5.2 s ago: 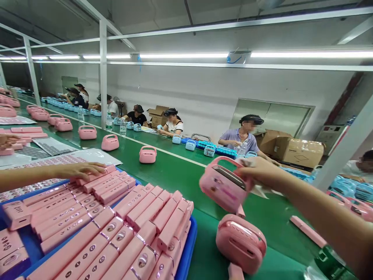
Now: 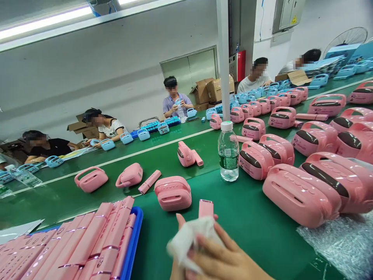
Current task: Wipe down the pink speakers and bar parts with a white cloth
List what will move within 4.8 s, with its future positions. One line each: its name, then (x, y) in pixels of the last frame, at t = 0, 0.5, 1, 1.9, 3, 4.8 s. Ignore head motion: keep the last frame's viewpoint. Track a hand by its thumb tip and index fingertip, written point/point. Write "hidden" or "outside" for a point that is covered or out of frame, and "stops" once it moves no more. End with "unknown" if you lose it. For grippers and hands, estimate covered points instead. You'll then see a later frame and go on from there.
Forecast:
white cloth: (191, 240) (242, 235) (237, 204) (240, 215) (237, 219) (237, 224)
pink bar part: (205, 226) (213, 243) (205, 233) outside stops
left hand: (197, 216)/(218, 227) (206, 216)/(229, 247) (210, 234)/(204, 224) unknown
right hand: (209, 279)/(193, 256) (230, 239)/(220, 199) (234, 194)/(220, 194) (233, 214)/(226, 218) (230, 214)/(228, 226) (231, 221)/(229, 231)

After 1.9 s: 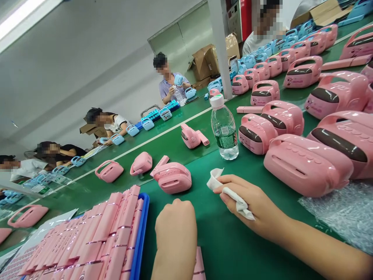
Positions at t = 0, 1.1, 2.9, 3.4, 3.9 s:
white cloth: (230, 194) (227, 198) (228, 202) (228, 205) (228, 207)
pink bar part: hidden (155, 267) hidden hidden (169, 233)
right hand: (223, 194)/(216, 198) (219, 194)/(219, 205) (221, 201)/(220, 209) unknown

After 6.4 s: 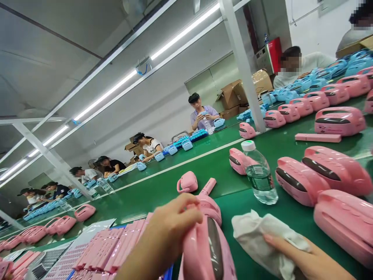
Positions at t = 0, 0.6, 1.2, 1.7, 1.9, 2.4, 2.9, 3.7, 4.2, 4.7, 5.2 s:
white cloth: (265, 240) (262, 241) (259, 231) (274, 242) (284, 254) (286, 260) (286, 257) (283, 255) (281, 254) (275, 248) (282, 257)
pink speaker with handle: (205, 247) (241, 257) (243, 256) outside outside outside (267, 278) outside (268, 272) (263, 275) (263, 274)
left hand: (193, 218)/(201, 229) (244, 256)/(222, 214) outside/(227, 216) outside/(250, 239) outside/(240, 232) outside/(252, 245) outside/(244, 248) outside/(255, 256) outside/(241, 236) outside/(250, 247) outside/(243, 247)
right hand: (264, 231)/(256, 239) (261, 268)/(238, 230) (255, 273)/(234, 230) (273, 259)/(248, 239) outside/(250, 233) outside/(251, 237) outside/(250, 234) unknown

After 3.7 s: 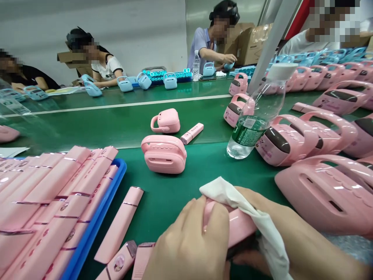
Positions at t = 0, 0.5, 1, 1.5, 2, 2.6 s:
white cloth: (258, 213) (255, 211) (256, 208) (255, 215) (258, 212) (272, 224)
pink speaker with handle: (230, 227) (225, 226) (219, 229) stops
left hand: (205, 249)/(221, 211) (219, 270)/(214, 190) (218, 276)/(219, 203) outside/(206, 199) (217, 273)/(219, 198) (217, 275)/(195, 197)

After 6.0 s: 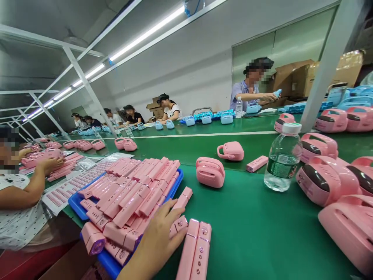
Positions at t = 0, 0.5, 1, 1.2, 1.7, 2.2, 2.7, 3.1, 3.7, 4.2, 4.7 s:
white cloth: hidden hidden (262, 225) (298, 219) (323, 217) (303, 219) (281, 217) (286, 210) (297, 215) (288, 209) (303, 212)
pink bar part: hidden (119, 202) (167, 195) (212, 216) (222, 213) (216, 210) (215, 203) (247, 193) (247, 202) (248, 209) (246, 209)
left hand: (181, 225)/(184, 211) (128, 213)/(130, 198) (161, 202)/(169, 193) (214, 213)/(217, 216) (236, 197)/(229, 204) (218, 191)/(212, 201) (209, 206)/(214, 202) (243, 184)/(245, 200) unknown

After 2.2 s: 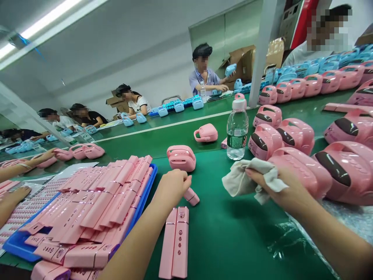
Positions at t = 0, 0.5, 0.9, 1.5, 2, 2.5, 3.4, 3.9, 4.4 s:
white cloth: (251, 179) (238, 182) (241, 175) (247, 177) (241, 175) (250, 174) (239, 184) (242, 184) (246, 176)
pink bar part: (188, 194) (185, 188) (209, 171) (211, 178) (213, 184) (208, 186) (199, 180) (214, 176) (217, 185)
left hand: (188, 176)/(184, 187) (180, 193)/(184, 188) (205, 164)/(210, 177) unknown
right hand: (243, 173)/(240, 172) (237, 166)/(232, 168) (248, 158)/(241, 157) (250, 172)/(236, 165) (242, 168)/(231, 170) (249, 163)/(238, 165) (234, 168)/(227, 177) (235, 168)/(227, 165) (234, 175)/(229, 158)

